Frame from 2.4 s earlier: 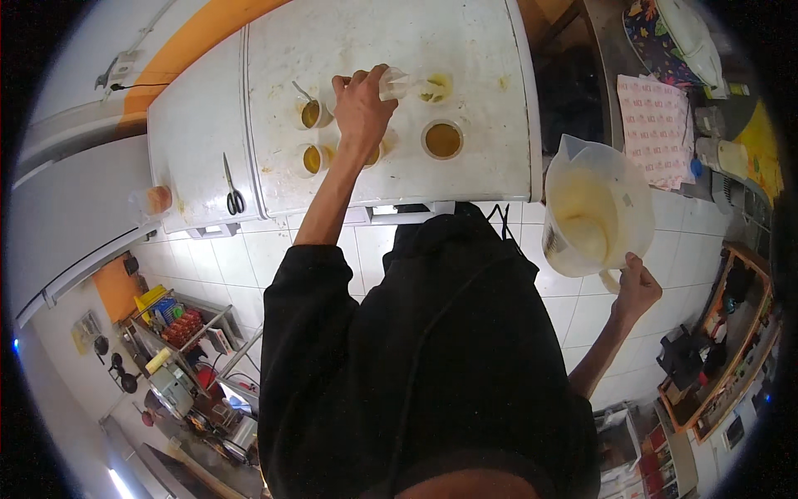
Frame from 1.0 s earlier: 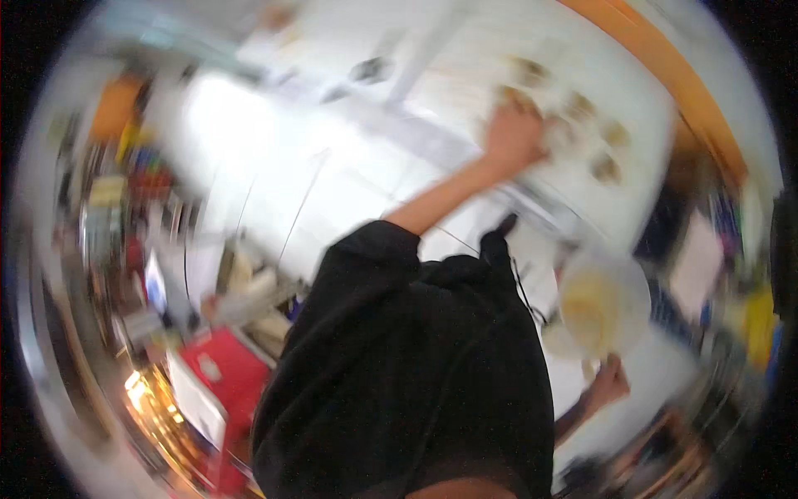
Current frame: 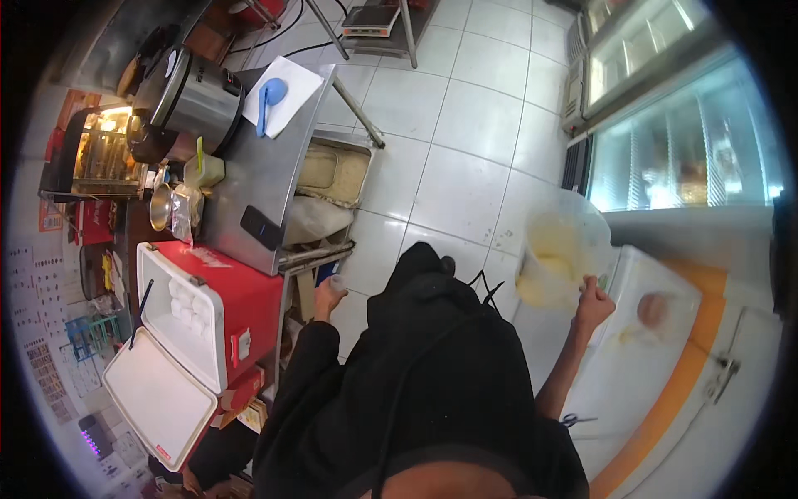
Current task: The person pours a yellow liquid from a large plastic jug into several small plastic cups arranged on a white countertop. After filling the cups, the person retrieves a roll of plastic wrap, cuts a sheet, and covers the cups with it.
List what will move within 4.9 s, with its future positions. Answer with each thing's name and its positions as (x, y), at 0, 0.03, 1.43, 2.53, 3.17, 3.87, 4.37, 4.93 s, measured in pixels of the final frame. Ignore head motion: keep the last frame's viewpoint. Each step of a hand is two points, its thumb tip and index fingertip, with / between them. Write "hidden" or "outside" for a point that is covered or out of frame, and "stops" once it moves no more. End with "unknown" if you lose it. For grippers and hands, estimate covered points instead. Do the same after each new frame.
large translucent plastic jug: (561, 252) (567, 226) outside (392, 19) stops
empty clear plastic cup: (337, 284) (339, 276) hidden hidden (487, 224) (499, 376) (450, 475) outside
left hand: (350, 294)/(340, 280) (352, 288)/(341, 275) (471, 143)/(446, 146) (507, 185)/(483, 196) (494, 212)/(482, 229) (492, 367)/(501, 373) (445, 471)/(453, 471) outside
right hand: (587, 284)/(580, 292) (595, 260)/(588, 267) (431, 3)/(439, 9) (432, 41)/(429, 41) (450, 98)/(449, 96) outside outside outside

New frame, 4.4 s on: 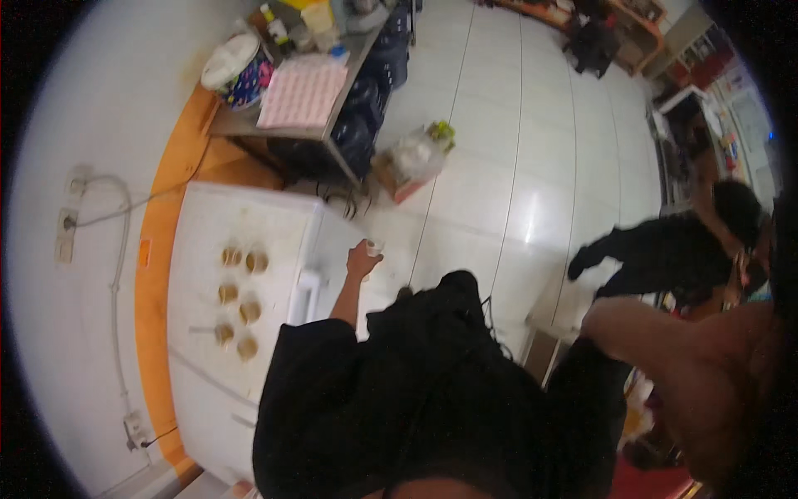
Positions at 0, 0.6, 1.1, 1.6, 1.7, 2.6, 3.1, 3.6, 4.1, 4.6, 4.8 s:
empty clear plastic cup: (373, 248) (429, 63) outside outside hidden hidden hidden hidden hidden hidden hidden
left hand: (383, 257)/(371, 245) (445, 67)/(425, 57) outside outside (428, 14)/(409, 13) (480, 248)/(480, 259) (485, 324)/(491, 322) (450, 457)/(454, 453) outside outside outside

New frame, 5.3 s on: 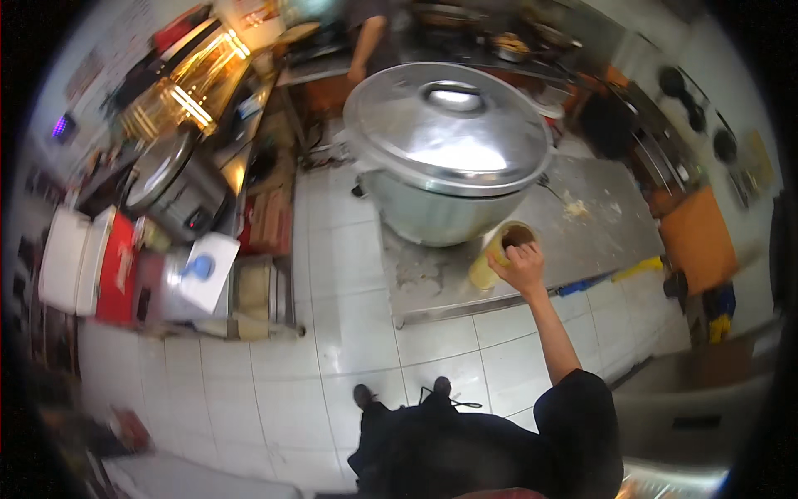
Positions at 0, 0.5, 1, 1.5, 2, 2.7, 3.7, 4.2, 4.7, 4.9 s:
yellow roll of plastic wrap: (499, 256) (272, 358) (155, 417) (134, 483) outside outside outside stops
left hand: (349, 432)/(336, 431) (253, 429)/(257, 427) (167, 454)/(177, 445) outside outside outside (132, 486)/outside stops
right hand: (490, 252)/(511, 260) (231, 369)/(242, 366) (117, 417)/(118, 411) (106, 458)/(105, 457) unknown

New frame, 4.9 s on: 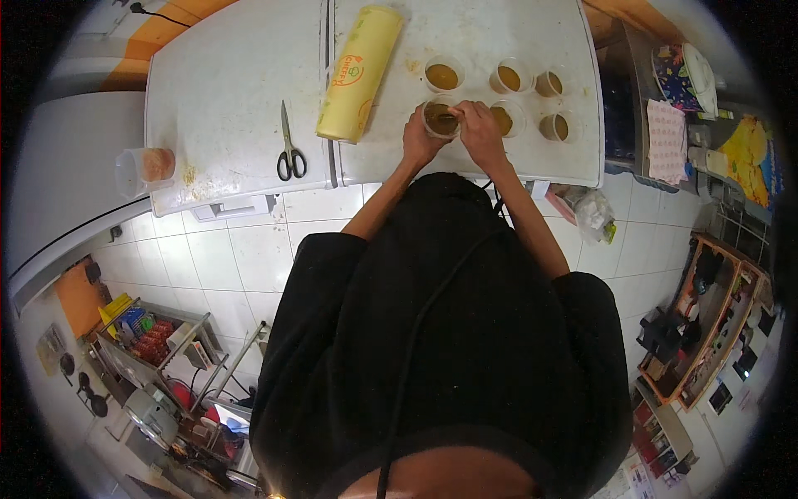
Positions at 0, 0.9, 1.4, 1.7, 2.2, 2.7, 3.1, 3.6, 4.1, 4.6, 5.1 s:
small metal spoon: (449, 114) (514, 118) (511, 120) (511, 120) (523, 132) (518, 73) (519, 73) (518, 75) (597, 114) (572, 125) (570, 127)
left hand: (455, 135)/(435, 107) (457, 184)/(449, 159) (503, 142)/(471, 108) (501, 135)/(478, 109) (499, 165)/(466, 146) (517, 89)/(488, 43) (508, 102)/(489, 55) (514, 97)/(488, 51) (554, 157)/(551, 114) (551, 146)/(543, 100) (552, 146)/(544, 101)
right hand: (457, 113)/(456, 109) (523, 126)/(524, 122) (511, 118)/(511, 113) (509, 115)/(511, 112) (529, 140)/(525, 133) (523, 66)/(524, 66) (519, 65)/(520, 63) (522, 76)/(520, 72) (604, 114)/(605, 110) (571, 125)/(572, 121) (570, 125)/(569, 119)

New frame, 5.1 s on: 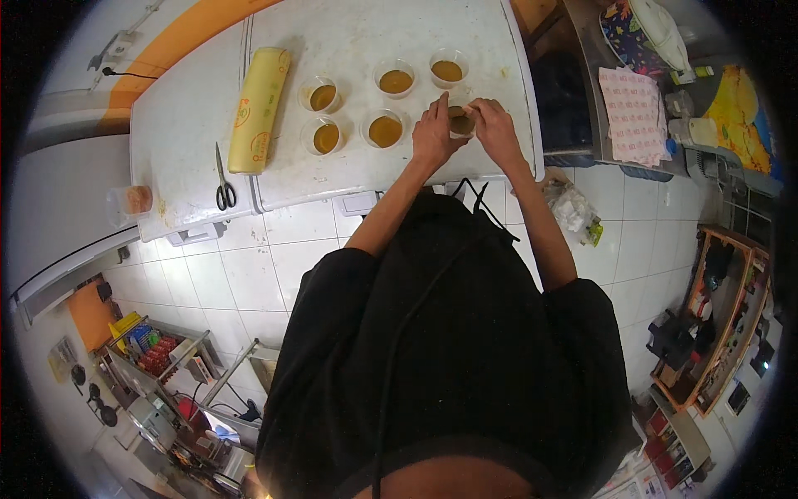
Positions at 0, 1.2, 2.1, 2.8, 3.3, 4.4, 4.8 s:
small metal spoon: (465, 115) (446, 69) (477, 49) (729, 204) (728, 191) hidden hidden
left hand: (466, 142)/(444, 94) (454, 91)/(435, 49) (443, 86)/(428, 45) (598, 167)/(592, 157) (634, 185)/(626, 180) (305, 216)/(299, 214) (240, 183)/(221, 188)
right hand: (470, 112)/(470, 106) (457, 61)/(457, 58) (489, 75)/(486, 67) (729, 211)/(727, 210) (733, 199)/(728, 198) (348, 138)/(343, 111) (332, 156)/(332, 112)

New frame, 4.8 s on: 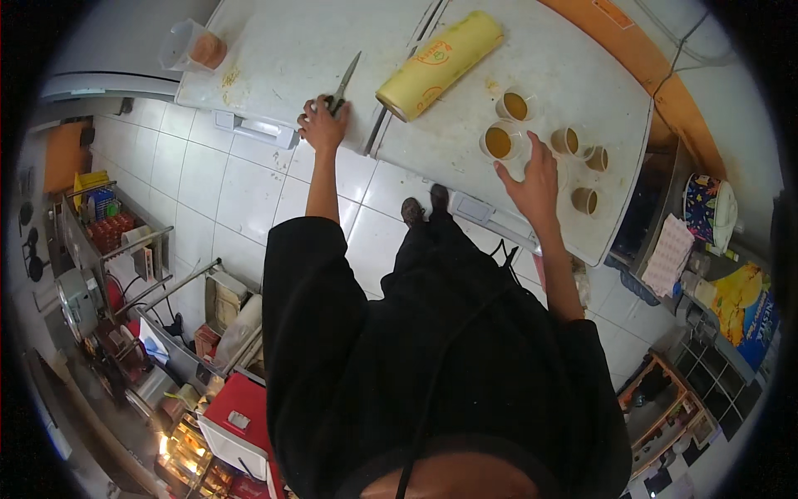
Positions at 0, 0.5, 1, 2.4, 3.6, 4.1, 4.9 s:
yellow roll of plastic wrap: (439, 65) (439, 65) (442, 62) (403, 27) (337, 23) (320, 25) (336, 34)
black-handled scissors: (339, 94) (295, 75) stops
small cup of yellow liquid: (499, 142) (495, 143) (414, 134) (322, 84) stops
left hand: (348, 106)/(321, 96) (353, 76)/(333, 74) (415, 54)/(414, 56) outside outside outside/(287, 0) (302, 110)/(306, 86)
right hand: (502, 164)/(531, 133) (480, 151)/(517, 125) (401, 148)/(441, 116) (430, 18)/(445, 19) (408, 6)/(412, 1) (387, 12)/(393, 6) (374, 90)/(368, 76)

